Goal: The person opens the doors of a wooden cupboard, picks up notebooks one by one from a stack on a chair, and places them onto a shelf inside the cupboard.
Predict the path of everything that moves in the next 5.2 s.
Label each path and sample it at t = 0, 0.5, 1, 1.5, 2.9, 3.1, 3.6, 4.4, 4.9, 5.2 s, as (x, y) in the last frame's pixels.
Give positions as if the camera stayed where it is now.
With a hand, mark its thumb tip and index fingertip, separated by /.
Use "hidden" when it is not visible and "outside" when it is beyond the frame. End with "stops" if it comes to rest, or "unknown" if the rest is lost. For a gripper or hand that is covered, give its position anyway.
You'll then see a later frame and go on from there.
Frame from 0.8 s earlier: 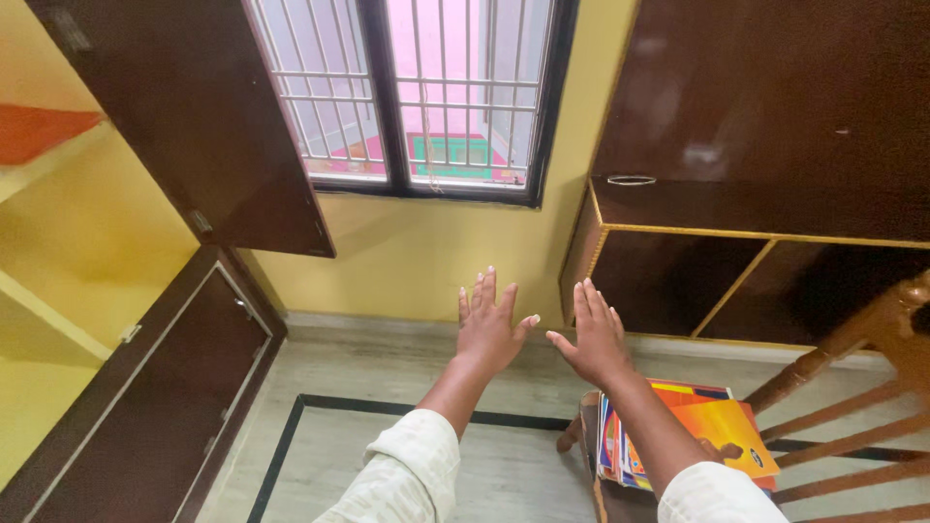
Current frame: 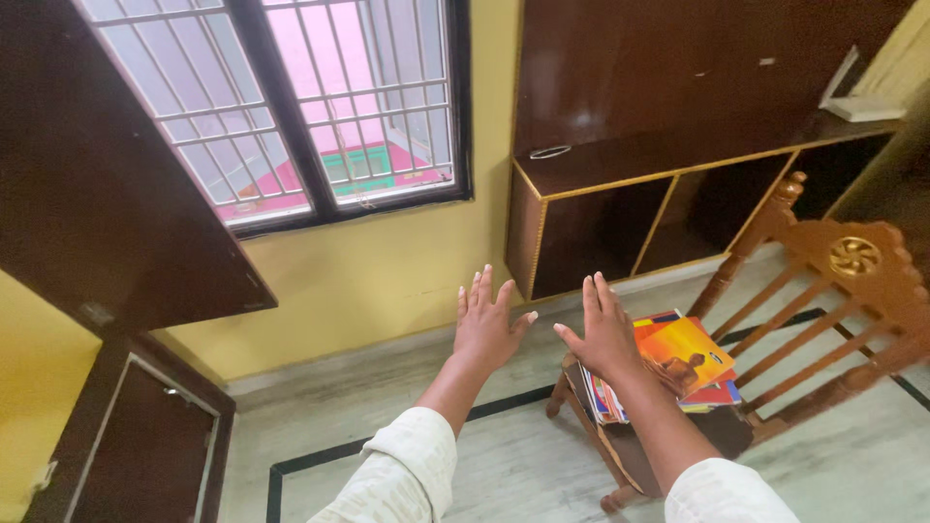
orange notebook with Buddha cover: (682, 356) (682, 356) (682, 356) (682, 356) (682, 356) (682, 356) (682, 356) (679, 363) (679, 381) (684, 370)
left hand: (533, 316)/(508, 279) (568, 336)/(549, 294) (642, 352)/(626, 307) (691, 381)/(676, 334) (650, 341)/(649, 314) (650, 339)/(646, 317) (661, 343)/(655, 323) (659, 360)/(651, 341) (646, 365)/(650, 361) (645, 363)/(649, 354)
right hand: (559, 327)/(592, 277) (603, 349)/(647, 304) (676, 376)/(730, 335) (731, 414)/(787, 374) (696, 369)/(734, 360) (695, 368)/(723, 369) (692, 372)/(718, 377) (681, 402)/(697, 399) (690, 424)/(694, 412) (701, 414)/(706, 400)

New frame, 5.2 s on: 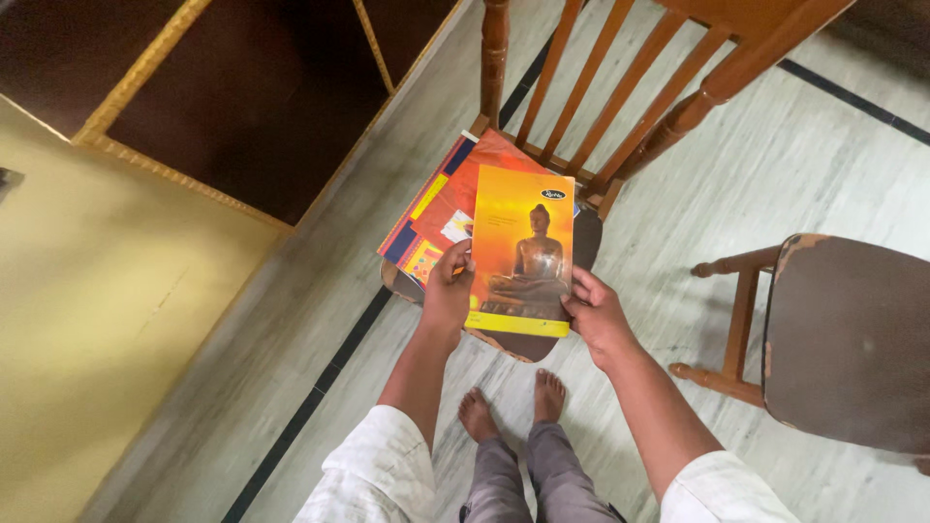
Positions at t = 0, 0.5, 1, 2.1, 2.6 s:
orange notebook with Buddha cover: (522, 250) (522, 242) (522, 234) (579, 226) (632, 277)
left hand: (472, 266)/(472, 245) (465, 264)/(462, 236) (457, 258)/(455, 225) (501, 261)/(492, 222) (548, 320)/(536, 277)
right hand: (563, 297)/(561, 267) (570, 293)/(571, 257) (577, 295)/(583, 252) (653, 299)/(653, 242) (725, 352)/(711, 284)

